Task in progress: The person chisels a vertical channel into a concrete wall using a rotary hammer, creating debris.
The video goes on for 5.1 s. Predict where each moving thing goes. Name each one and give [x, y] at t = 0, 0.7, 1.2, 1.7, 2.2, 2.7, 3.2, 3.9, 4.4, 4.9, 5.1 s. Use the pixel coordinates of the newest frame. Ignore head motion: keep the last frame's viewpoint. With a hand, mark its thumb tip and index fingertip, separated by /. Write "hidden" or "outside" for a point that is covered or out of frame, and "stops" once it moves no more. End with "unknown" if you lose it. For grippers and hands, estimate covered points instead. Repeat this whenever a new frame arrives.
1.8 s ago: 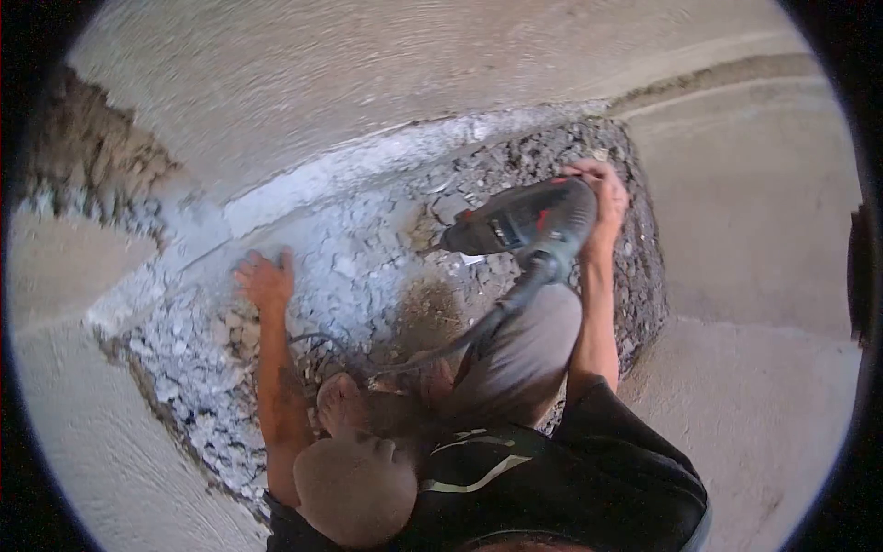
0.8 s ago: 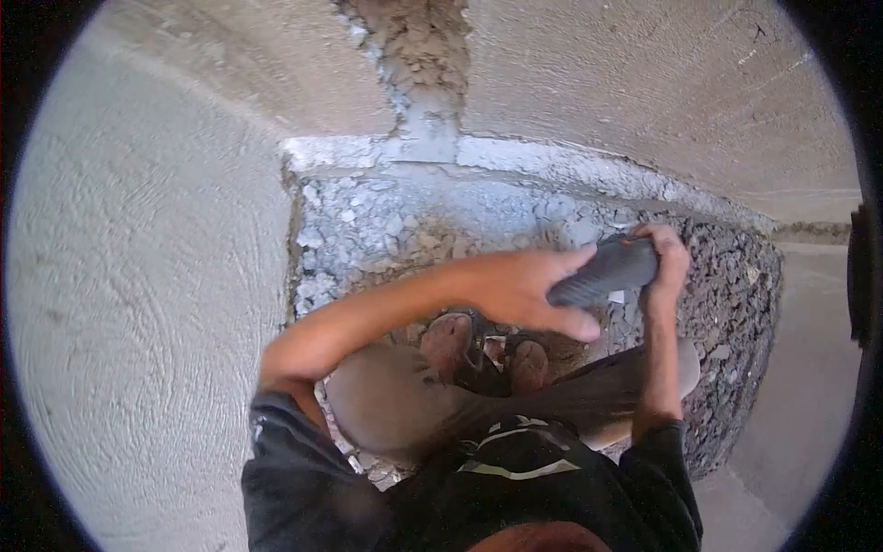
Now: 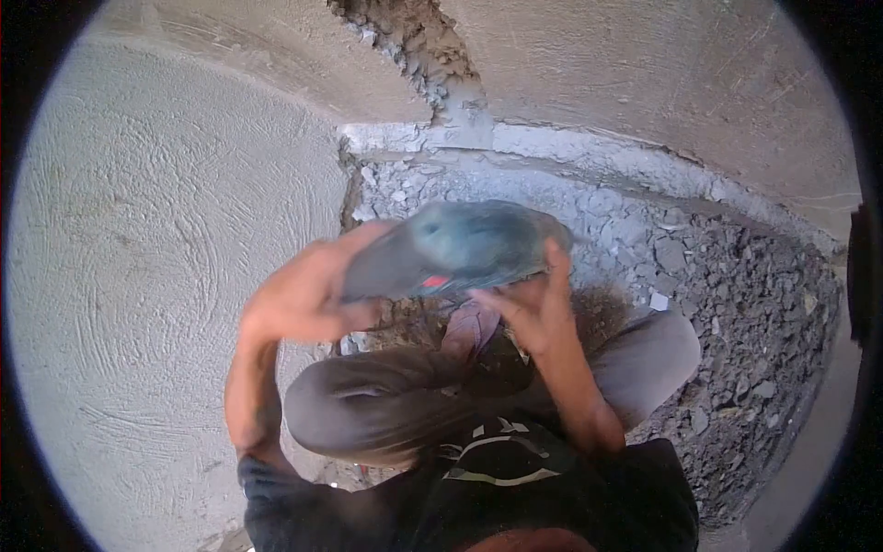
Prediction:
blue-green Bosch rotary hammer: [462, 248] [367, 142] [378, 52] [389, 49] [380, 51] [379, 50] [379, 52] stops
left hand: [372, 312]/[405, 232] [316, 200]/[303, 134] [309, 69]/[316, 16] [311, 51]/outside [293, 48]/outside [293, 44]/outside [295, 46]/outside [304, 43]/outside [304, 49]/[319, 6] [298, 54]/[301, 7] [300, 51]/[309, 5]
right hand: [553, 243]/[508, 234] [437, 115]/[394, 129] [467, 55]/[415, 58] unknown

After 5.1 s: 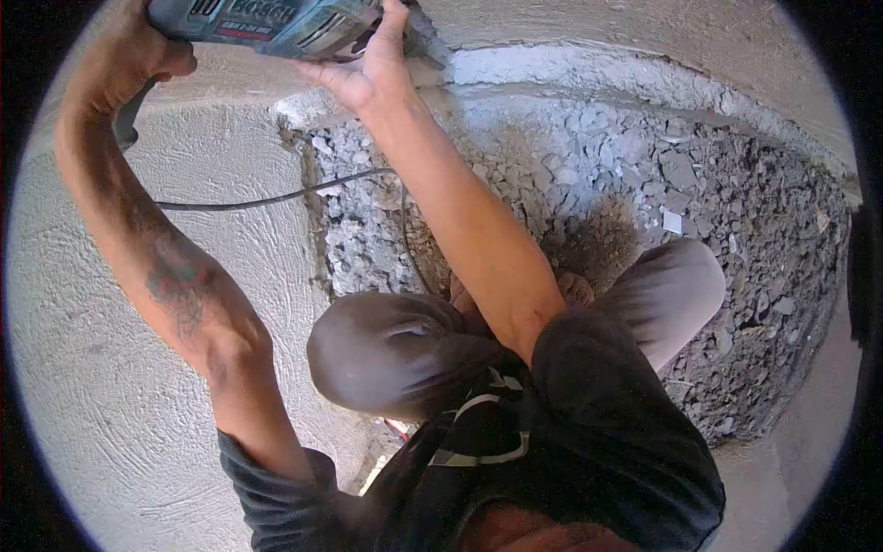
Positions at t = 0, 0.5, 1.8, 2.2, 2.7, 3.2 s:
blue-green Bosch rotary hammer: [276, 23] [281, 17] [195, 173] [242, 76] [301, 113] [307, 50]
left hand: [168, 65]/[164, 8] [172, 58]/[177, 10] [153, 281]/[106, 220] [154, 154]/[149, 76] [216, 178]/[211, 116] [206, 101]/[219, 43]

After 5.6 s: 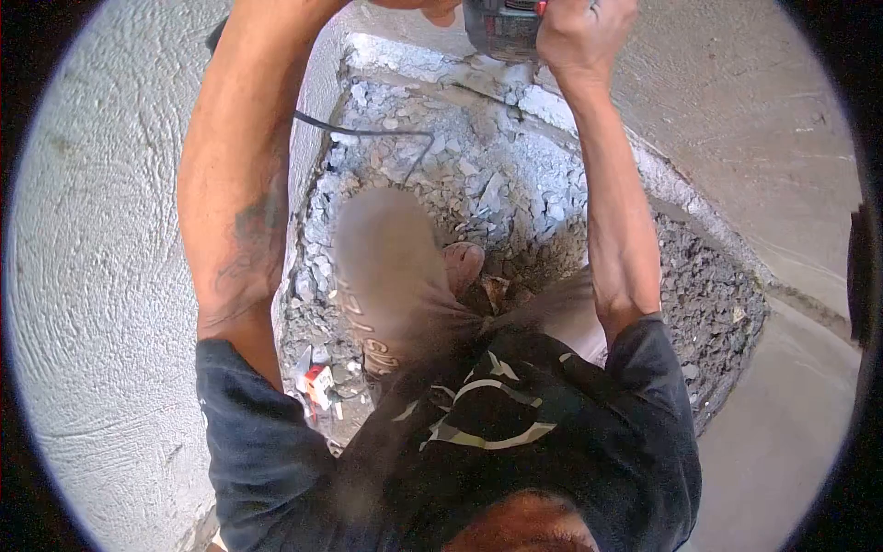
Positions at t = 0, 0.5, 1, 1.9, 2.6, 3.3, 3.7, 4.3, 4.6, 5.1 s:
blue-green Bosch rotary hammer: [502, 22] [515, 44] [526, 66] hidden outside [432, 122] [396, 155] [427, 191] [434, 218] [446, 214]

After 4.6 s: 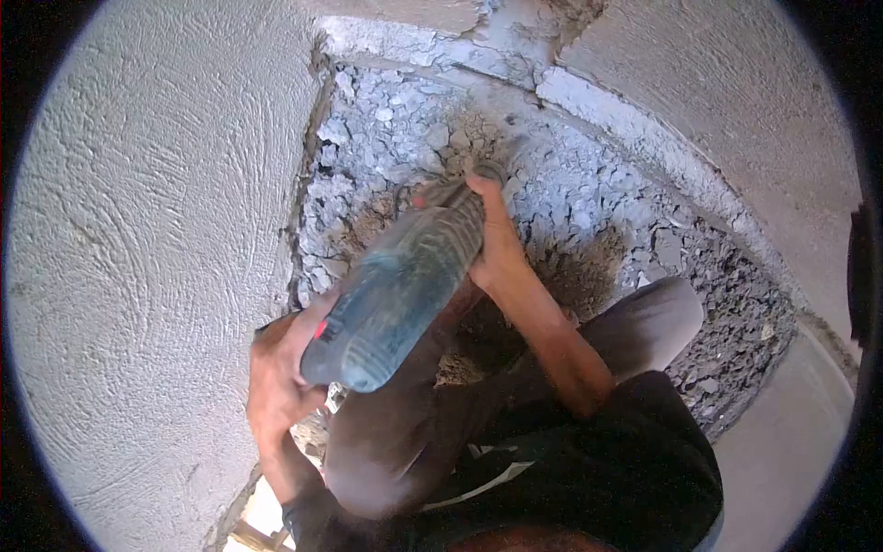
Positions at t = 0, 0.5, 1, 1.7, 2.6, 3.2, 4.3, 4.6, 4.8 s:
blue-green Bosch rotary hammer: [407, 283] [433, 256] [415, 286] [475, 161] [520, 311] [523, 287] [525, 234] [489, 306] [474, 340]
left hand: [325, 374]/[332, 297] [379, 348]/[377, 279] [344, 400]/[338, 319] [398, 258]/[462, 144] [467, 411]/[539, 338] [468, 394]/[512, 314] [478, 316]/[548, 222] [428, 433]/[477, 335] [407, 480]/[460, 398]
right hand: [471, 175]/[432, 187] [484, 152]/[452, 159] [481, 178]/[448, 192] [547, 102]/[493, 88] [551, 207]/[499, 206] [552, 183]/[513, 189] [563, 154]/[513, 154] [537, 190]/[486, 190] [545, 190]/[472, 194]

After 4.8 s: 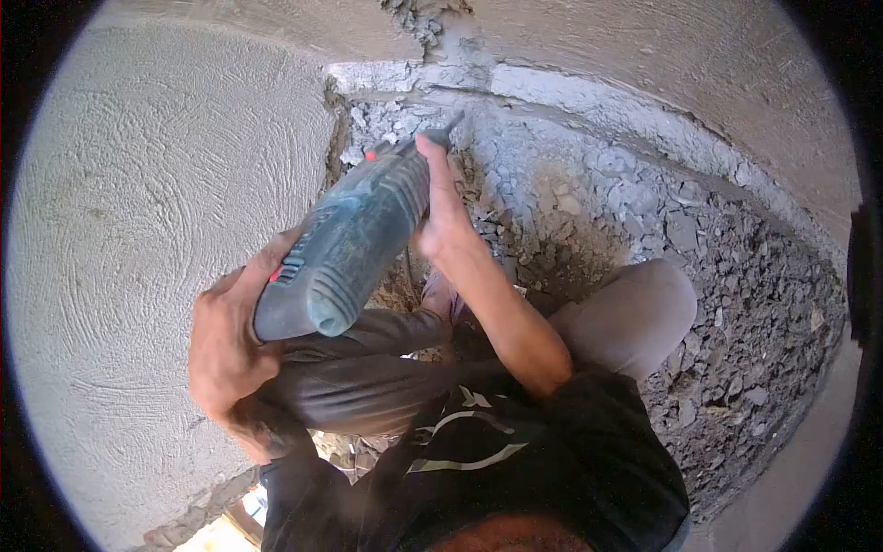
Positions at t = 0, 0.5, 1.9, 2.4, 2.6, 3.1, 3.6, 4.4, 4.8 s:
blue-green Bosch rotary hammer: [356, 235] [407, 192] [427, 109] [422, 119] [440, 115] [408, 195] [347, 189] [318, 163] [347, 200]
left hand: [278, 328]/[302, 236] [346, 269]/[363, 181] [391, 162]/[413, 92] [400, 164]/[407, 99] [417, 158]/[427, 92] [338, 278]/[368, 182] [290, 277]/[297, 184] [256, 222]/[261, 162] [300, 270]/[299, 210]
right hand: [427, 133]/[385, 152] [455, 110]/[422, 128] [481, 75]/[451, 78] [477, 78]/[455, 85] [490, 79]/[464, 80] [448, 126]/[415, 135] [399, 97]/[370, 116] [365, 101]/[349, 112] [383, 135]/[366, 142]

